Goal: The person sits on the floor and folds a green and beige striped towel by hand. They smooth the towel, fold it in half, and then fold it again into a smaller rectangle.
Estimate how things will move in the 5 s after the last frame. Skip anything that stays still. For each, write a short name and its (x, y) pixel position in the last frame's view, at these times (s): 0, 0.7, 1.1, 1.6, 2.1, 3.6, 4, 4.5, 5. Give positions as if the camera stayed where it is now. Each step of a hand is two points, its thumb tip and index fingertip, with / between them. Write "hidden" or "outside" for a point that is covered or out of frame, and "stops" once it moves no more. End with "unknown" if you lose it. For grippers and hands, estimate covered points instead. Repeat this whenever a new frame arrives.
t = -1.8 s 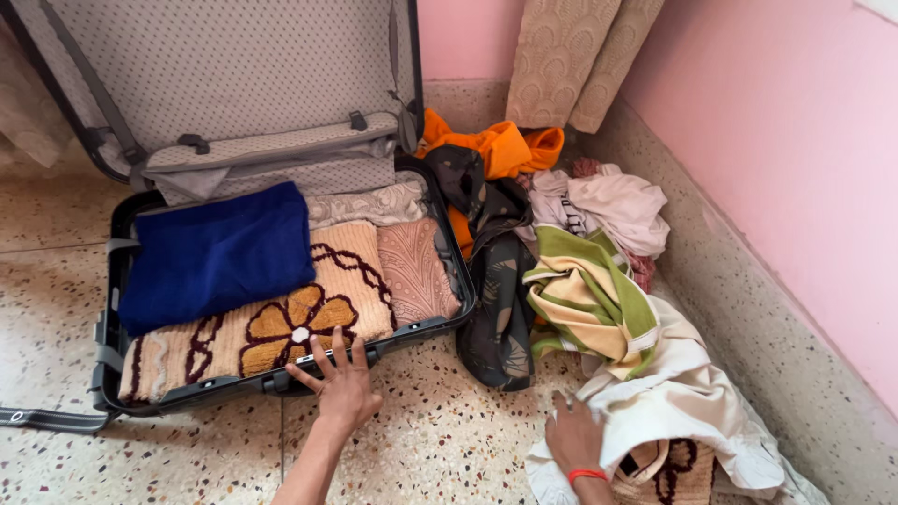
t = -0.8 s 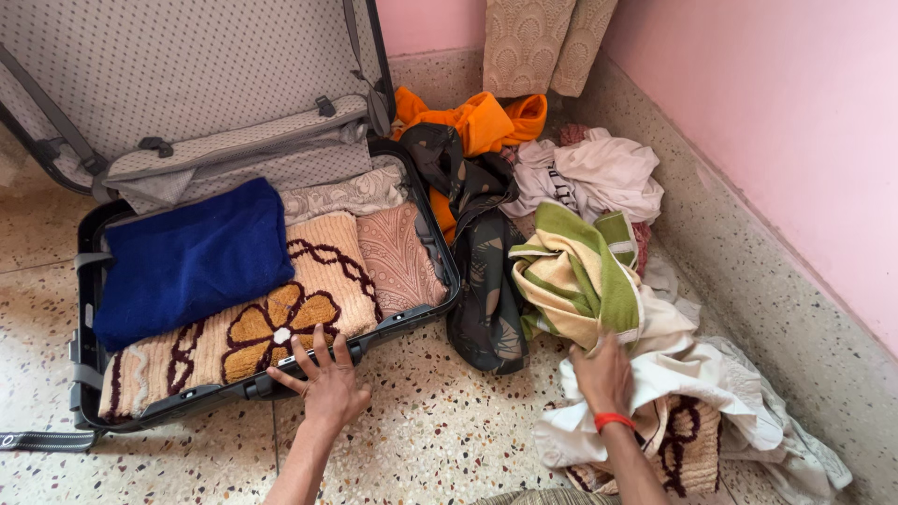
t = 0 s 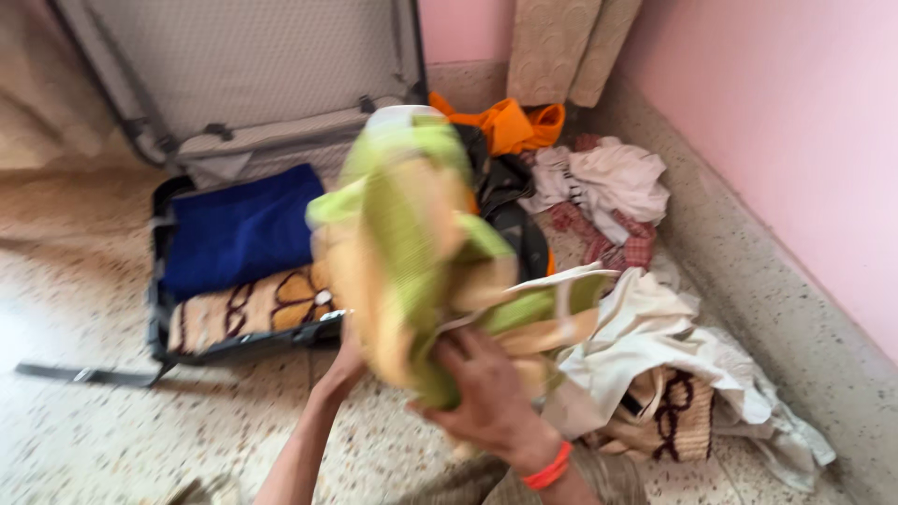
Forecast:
green and beige striped towel: (421, 260) (385, 375) (371, 395) (339, 437) (312, 488) (320, 469) (374, 466) (371, 472) (389, 472)
left hand: (402, 343)/(363, 307) (413, 475)/(404, 438) (405, 495)/outside (329, 500)/(317, 454) outside outside outside outside outside
right hand: (421, 409)/(434, 348) (552, 390)/(549, 375) (514, 433)/(513, 396) outside/(442, 486) (470, 494)/(450, 476) outside (535, 470)/(533, 457) outside (494, 486)/(477, 476)

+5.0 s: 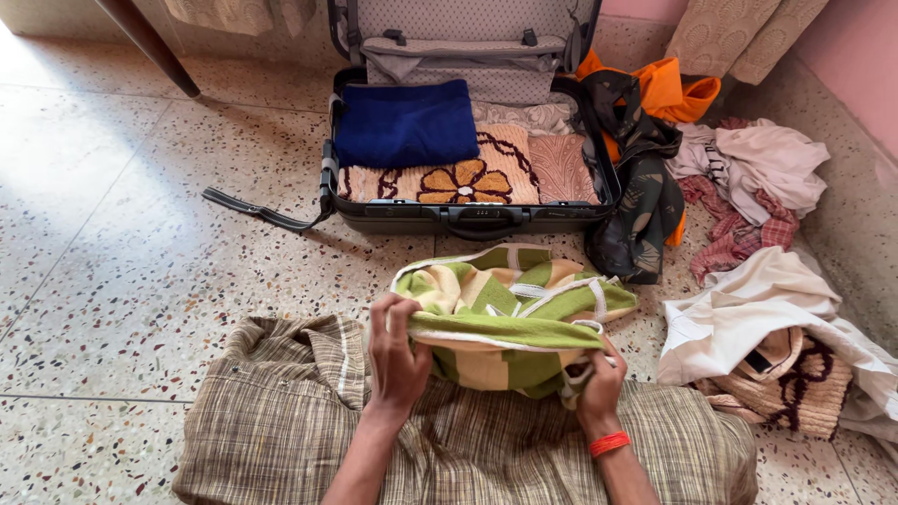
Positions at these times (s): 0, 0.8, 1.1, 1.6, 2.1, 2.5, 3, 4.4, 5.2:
green and beige striped towel: (505, 320) (491, 337) (529, 296) (484, 294) (458, 318) (459, 321) (504, 308) (540, 317) (551, 328)
left hand: (428, 317)/(419, 304) (401, 368)/(399, 354) (431, 322)/(400, 295) (386, 315)/(377, 302) (384, 334)/(365, 295) (394, 326)/(396, 317) (399, 321)/(396, 308) (469, 351)/(471, 350) (468, 327)/(473, 334)
right hand: (596, 342)/(581, 334) (533, 381)/(527, 376) (596, 312)/(610, 299) (653, 323)/(661, 327) (613, 335)/(630, 315) (501, 372)/(495, 336) (678, 250)/(675, 244) (581, 349)/(580, 308) (611, 328)/(598, 337)

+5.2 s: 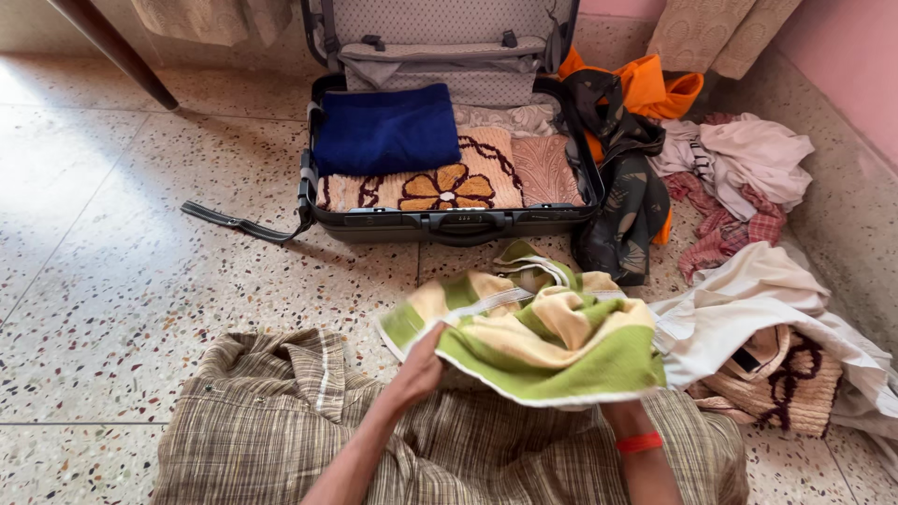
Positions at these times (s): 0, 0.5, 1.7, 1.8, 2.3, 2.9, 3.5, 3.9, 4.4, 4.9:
green and beige striped towel: (533, 334) (506, 198) (488, 178) (496, 189) (464, 326) (463, 325) (454, 320) (472, 306) (443, 308) (442, 310)
left hand: (449, 336)/(455, 342) (339, 192)/(323, 193) (85, 215)/(91, 212) (151, 234)/(134, 235) (293, 346)/(285, 315) (469, 395)/(469, 391) (481, 421)/(479, 418) (350, 337)/(350, 326) (477, 385)/(459, 355) (456, 376)/(461, 365)
right hand: (593, 331)/(581, 341) (603, 195)/(610, 198) (832, 215)/(787, 175) (793, 245)/(772, 215) (638, 327)/(619, 317) (683, 340)/(653, 316) (624, 328)/(599, 314) (659, 343)/(676, 327) (492, 417)/(501, 410) (471, 390)/(479, 367)

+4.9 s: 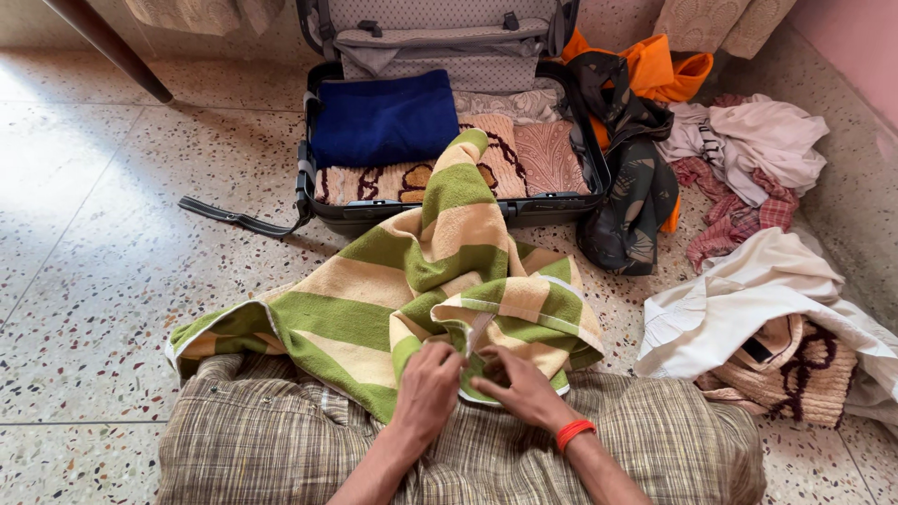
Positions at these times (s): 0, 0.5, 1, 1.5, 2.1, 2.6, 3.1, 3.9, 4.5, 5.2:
left hand: (456, 368)/(461, 357) (417, 357)/(421, 344) (442, 359)/(433, 346) (431, 353)/(438, 339) (455, 354)/(455, 353) (451, 372)/(437, 344) (412, 318)/(335, 326) (393, 308)/(341, 314) (468, 372)/(484, 332) (412, 337)/(393, 338)
right hand: (472, 382)/(480, 359) (523, 347)/(508, 350) (600, 307)/(595, 310) (532, 355)/(525, 338) (510, 354)/(507, 338) (623, 327)/(593, 318) (623, 326)/(603, 310) (575, 336)/(550, 322) (515, 358)/(520, 330) (503, 359)/(492, 369)

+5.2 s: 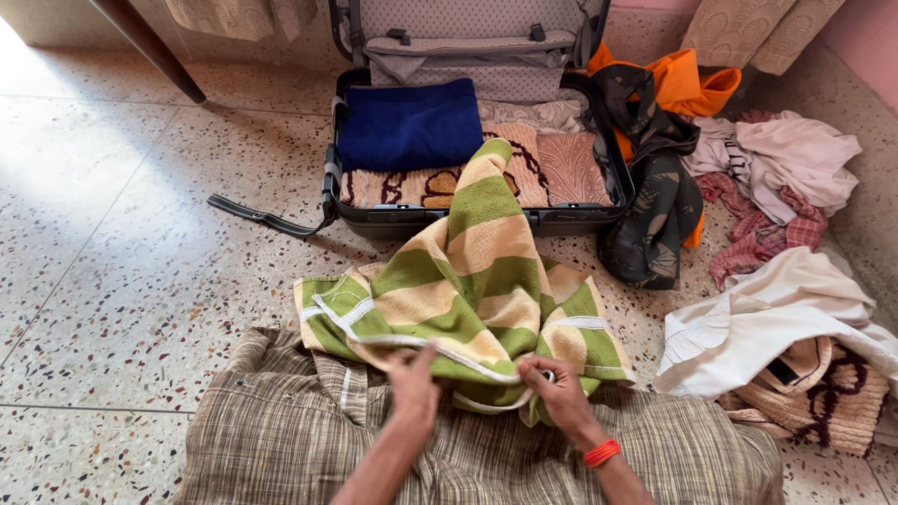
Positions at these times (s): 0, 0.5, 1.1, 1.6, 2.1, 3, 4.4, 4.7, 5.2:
green and beige striped towel: (470, 302) (471, 315) (446, 278) (463, 302) (461, 306) (461, 304) (462, 303) (464, 305) (513, 265)
left hand: (430, 344)/(411, 344) (355, 316)/(355, 316) (297, 191)/(286, 210) (465, 337)/(454, 337) (466, 353)/(463, 344) (494, 371)/(488, 367) (503, 380)/(505, 366) (538, 418)/(524, 404) (391, 342)/(402, 324)
right hand: (521, 370)/(510, 380) (514, 424)/(516, 432) (518, 357)/(514, 346) (588, 334)/(595, 344) (546, 390)/(546, 373) (536, 355)/(541, 357) (517, 381)/(513, 356) (549, 335)/(550, 322) (730, 193)/(719, 173)

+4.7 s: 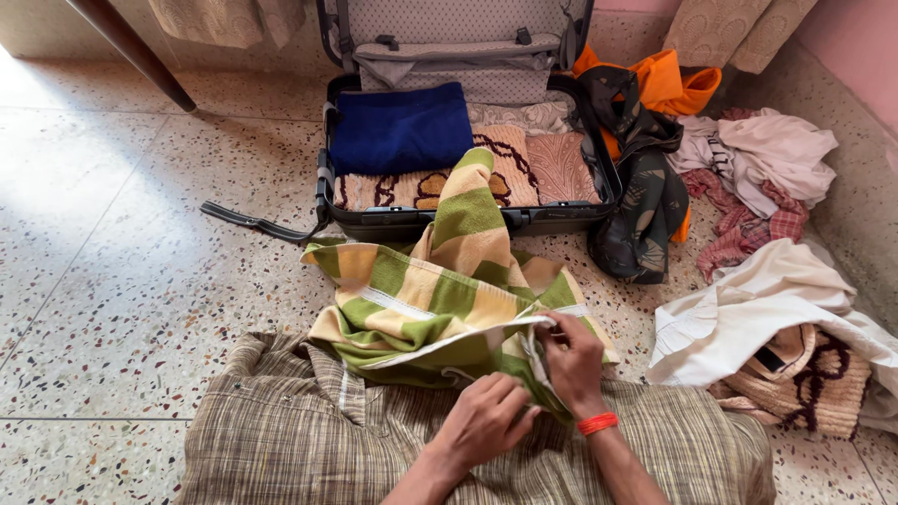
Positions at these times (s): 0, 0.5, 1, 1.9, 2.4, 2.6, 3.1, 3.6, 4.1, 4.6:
green and beige striped towel: (456, 302) (503, 260) (435, 306) (427, 306) (428, 309) (428, 307) stops
left hand: (532, 409)/(519, 396) (385, 342)/(395, 323) (341, 379)/(339, 373) (484, 369)/(485, 352) (485, 367)/(481, 358) (488, 368)/(481, 362) (489, 359)/(485, 358) (462, 346)/(477, 344) (433, 330)/(430, 320) (438, 338)/(437, 323)
right hand: (540, 327)/(540, 315) (706, 182)/(695, 163) (608, 328)/(607, 312) (509, 366)/(504, 351) (503, 371)/(504, 358) (497, 378)/(499, 355) (500, 368)/(500, 341) (515, 361)/(515, 350) (509, 363)/(515, 358) (503, 372)/(506, 366)

